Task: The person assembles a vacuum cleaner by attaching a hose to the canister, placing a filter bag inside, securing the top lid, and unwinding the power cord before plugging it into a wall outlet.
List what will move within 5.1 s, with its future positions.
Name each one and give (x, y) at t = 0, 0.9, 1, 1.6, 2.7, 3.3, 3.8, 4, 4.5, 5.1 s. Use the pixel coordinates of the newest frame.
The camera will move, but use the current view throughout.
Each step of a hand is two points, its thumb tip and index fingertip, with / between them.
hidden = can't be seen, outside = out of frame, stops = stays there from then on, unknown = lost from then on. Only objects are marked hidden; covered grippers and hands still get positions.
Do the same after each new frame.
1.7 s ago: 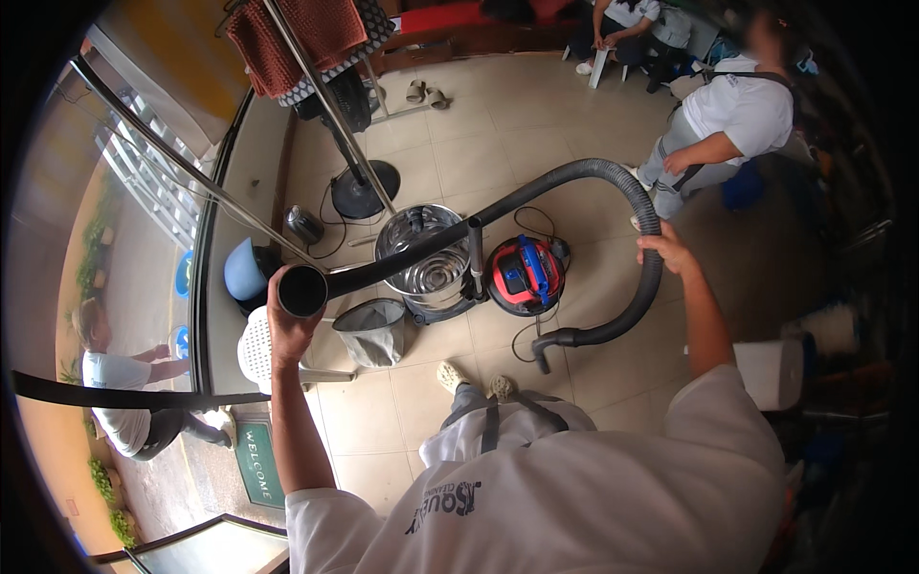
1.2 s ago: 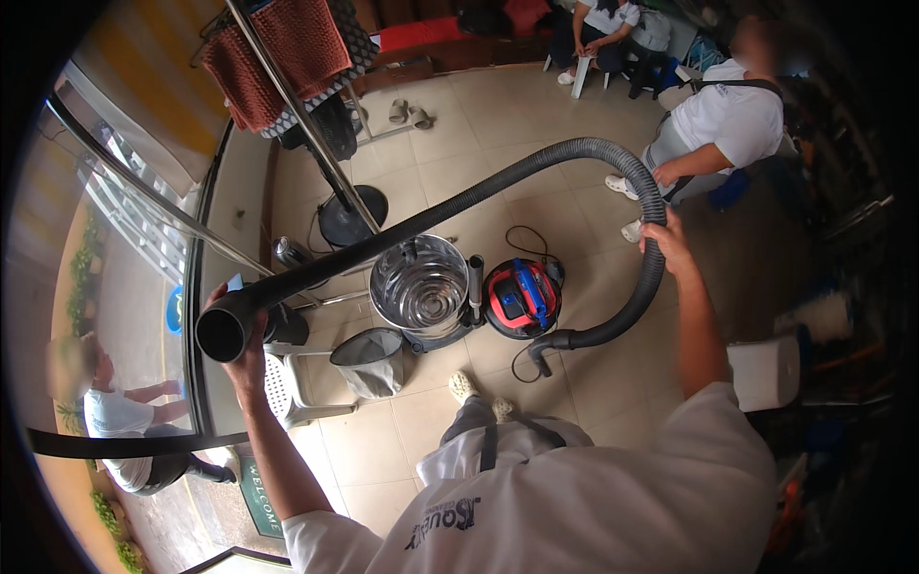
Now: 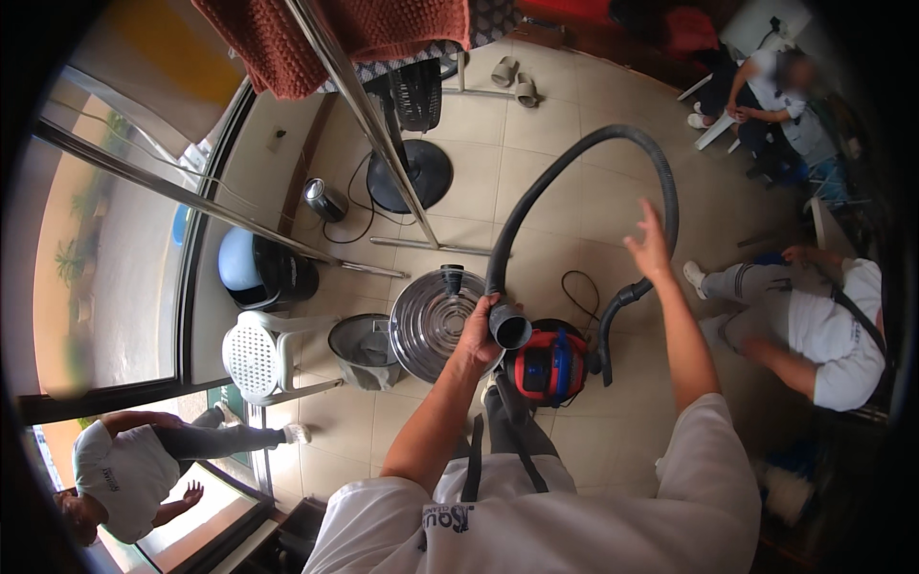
black vacuum hose: (610, 132) (604, 284) (608, 286) (590, 194) (606, 221) (601, 222) (595, 229) (596, 233) (603, 238) (604, 236)
stainless steel vacuum canister: (439, 324) (469, 332) (472, 334) (419, 318) (408, 318) (406, 317) stops
left hand: (499, 295)/(516, 302) (455, 374)/(426, 382) (456, 374)/(427, 381) (369, 340)/(355, 328) (464, 290)/(450, 292) (466, 296)/(460, 295) (469, 301)/(467, 298) stops
right hand: (634, 242)/(646, 205) (492, 235)/(492, 211) (494, 234)/(493, 211) (524, 276)/(511, 253) (497, 312)/(492, 296) (489, 300)/(488, 294) (489, 313)/(483, 306) (482, 304)/(478, 294) (489, 307)/(485, 304) (487, 304)/(483, 296)

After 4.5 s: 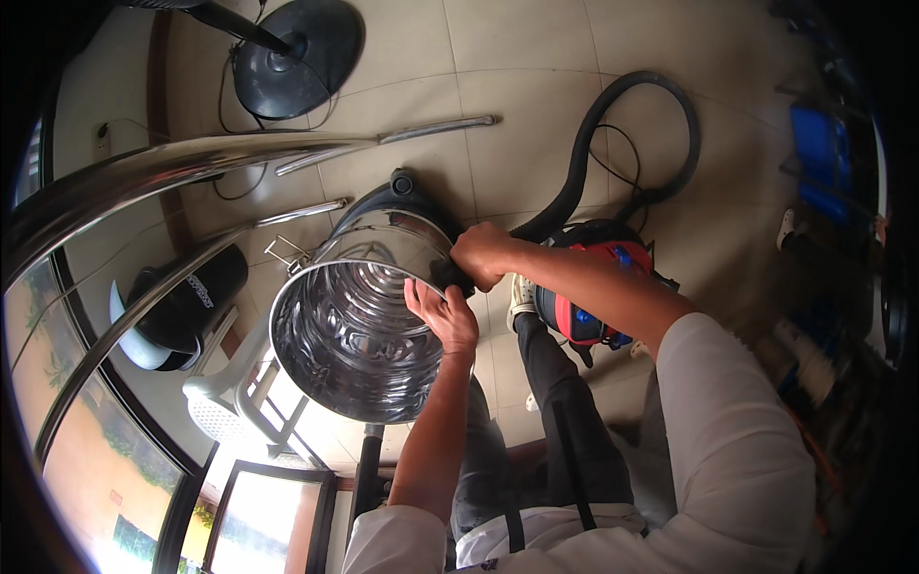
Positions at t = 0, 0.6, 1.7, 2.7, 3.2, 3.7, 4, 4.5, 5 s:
black vacuum hose: (632, 79) (631, 75) (581, 14) (573, 15) stops
stainless steel vacuum canister: (365, 324) (366, 323) (427, 304) (461, 291) stops
grey cloth filter bag: (313, 342) (313, 342) (313, 342) (313, 342) (313, 342) (313, 348) (291, 454) outside (472, 473)
left hand: (449, 287)/(446, 272) (450, 288)/(446, 275) (525, 266)/(494, 255) (329, 414)/(324, 401) (340, 356)/(312, 337) (310, 366)/(306, 360) (279, 465)/(266, 459) outside (386, 562)/(394, 563)
right hand: (491, 274)/(482, 267) (484, 264)/(472, 251) (565, 280)/(553, 245) (547, 461)/(561, 440) (572, 489)/(582, 477) (563, 491)/(574, 479) (576, 447)/(586, 437) (571, 408)/(541, 365) (577, 390)/(584, 361)

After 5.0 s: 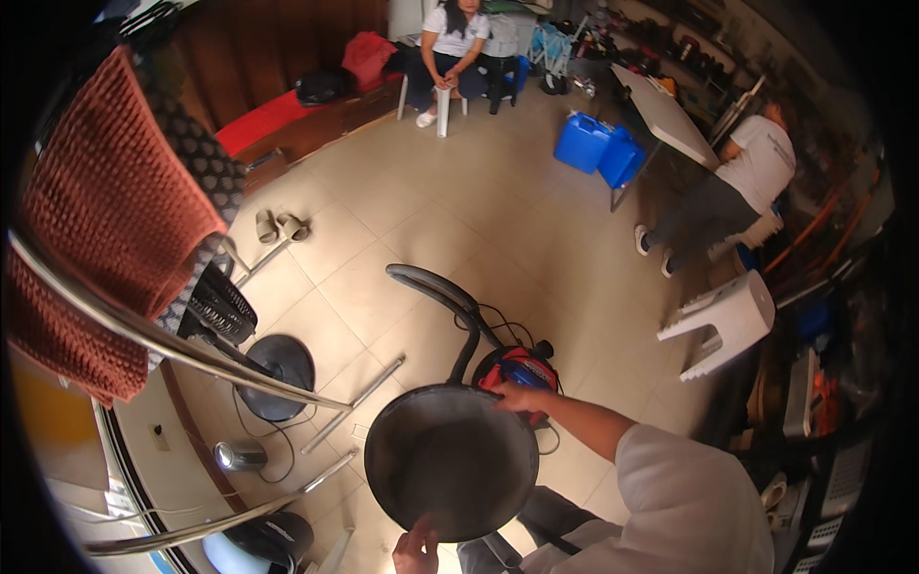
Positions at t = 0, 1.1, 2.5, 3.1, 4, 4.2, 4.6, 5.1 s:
grey cloth filter bag: (451, 462) (449, 466) (431, 453) (428, 455) (424, 462) stops
red vacuum lid with blue handle: (520, 380) (520, 380) (520, 380) (520, 380) (511, 384) (509, 395) (517, 402) (564, 415)
left hand: (431, 535)/(425, 516) (426, 531)/(398, 521) (374, 460)/(365, 452) (368, 460)/(361, 450) (395, 468)/(401, 471) (407, 494)/(415, 499) (402, 501)/(405, 496) (366, 510)/(378, 510)
right hand: (492, 408)/(486, 397) (503, 420)/(501, 401) (462, 408)/(472, 410) (485, 441)/(493, 442) (531, 391)/(540, 375) (529, 399)/(528, 374) (526, 400)/(529, 390) (590, 415)/(601, 391)

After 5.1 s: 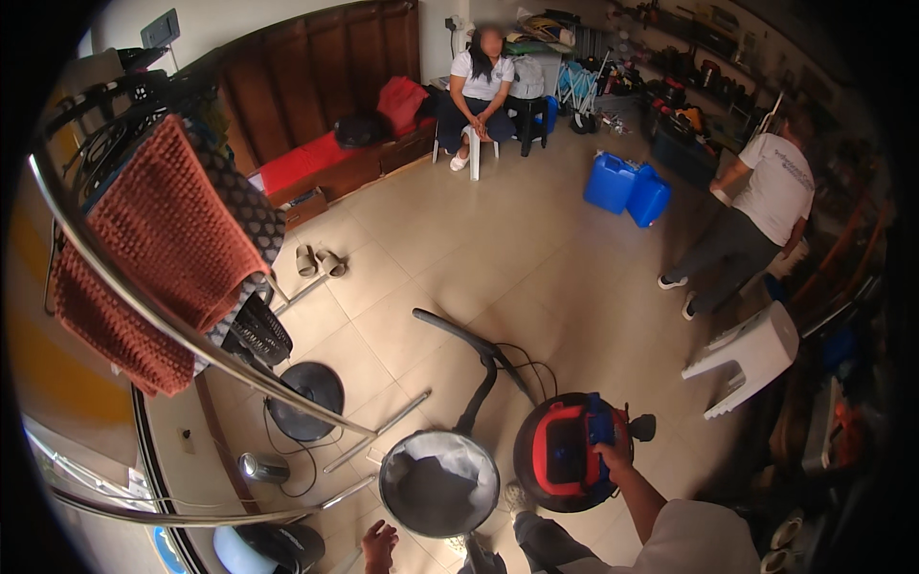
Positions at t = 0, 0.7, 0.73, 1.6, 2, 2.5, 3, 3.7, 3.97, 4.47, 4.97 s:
red vacuum lid with blue handle: (574, 451) (558, 478) (558, 479) (510, 496) (460, 500) (423, 502) (440, 504) (443, 495) (439, 493) (446, 487) (443, 486)
left hand: (377, 523)/(388, 525) (359, 559)/(368, 553) (360, 560)/(368, 554) (365, 560)/(373, 554) (375, 554)/(382, 548) (386, 542)/(391, 531) (409, 543)/(404, 536) (403, 530)/(405, 524) (411, 527)/(404, 524) (415, 524)/(408, 518) (410, 523)/(402, 514)
right hand: (596, 451)/(610, 429) (608, 470)/(609, 470) (607, 471)/(608, 471) (556, 499)/(556, 491) (506, 499)/(504, 492) (468, 498)/(466, 490) (484, 503)/(485, 497) (488, 499)/(486, 493) (472, 500)/(472, 495) (471, 493)/(473, 488) (466, 490)/(468, 486)

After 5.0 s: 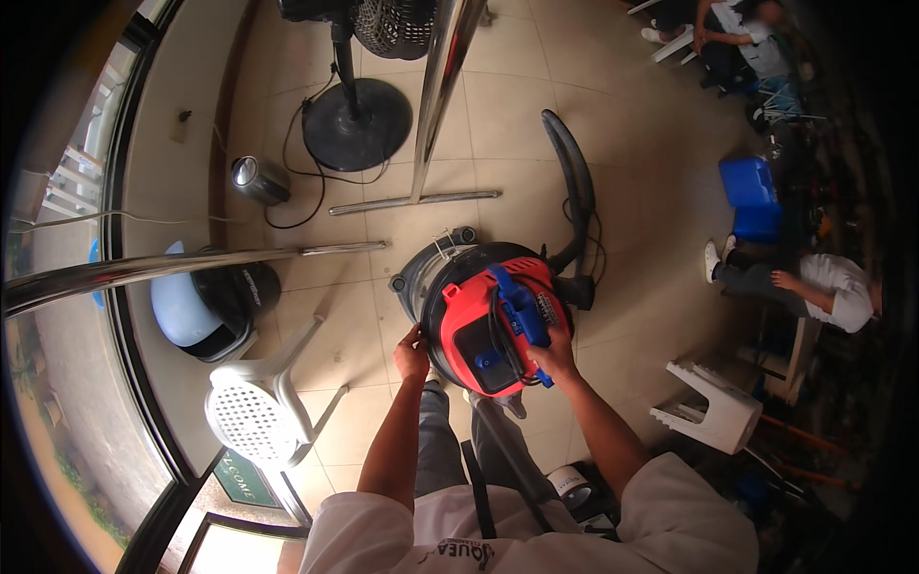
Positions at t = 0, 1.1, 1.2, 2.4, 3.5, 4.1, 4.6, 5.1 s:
left hand: (422, 340)/(418, 323) (419, 305)/(395, 290) (428, 302)/(402, 286) (546, 294)/(522, 265) (442, 252)/(441, 244) (454, 246)/(448, 243) (454, 244)/(442, 246) (394, 286)/(375, 274)
right hand: (530, 349)/(533, 345) (546, 389)/(547, 390) (545, 394)/(545, 396) (504, 370)/(515, 368) (519, 371)/(516, 366) (522, 373)/(516, 367) (520, 371)/(514, 361) (540, 372)/(547, 364)

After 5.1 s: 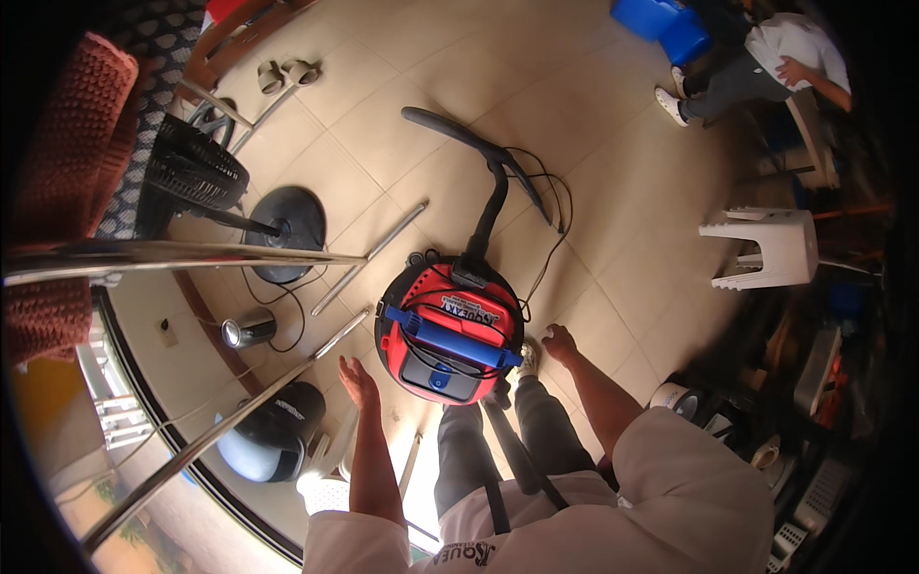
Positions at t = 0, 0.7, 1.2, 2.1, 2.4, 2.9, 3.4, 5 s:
black power cord: (563, 237) (558, 274) (547, 282) (579, 337) (637, 321) (642, 330) (640, 251) (253, 493)
left hand: (354, 358)/(341, 355) (411, 428)/(385, 427) (413, 420)/(377, 411) (553, 396)/(536, 388) (539, 398)/(522, 392) (787, 370)/(767, 339) (707, 568)/(687, 562) unknown
right hand: (543, 339)/(548, 326) (526, 331)/(529, 326) (421, 332)/(424, 323) (628, 335)/(627, 334) (739, 296)/(738, 298) (812, 304)/(804, 280) (740, 290)/(741, 292) (469, 424)/(477, 411)

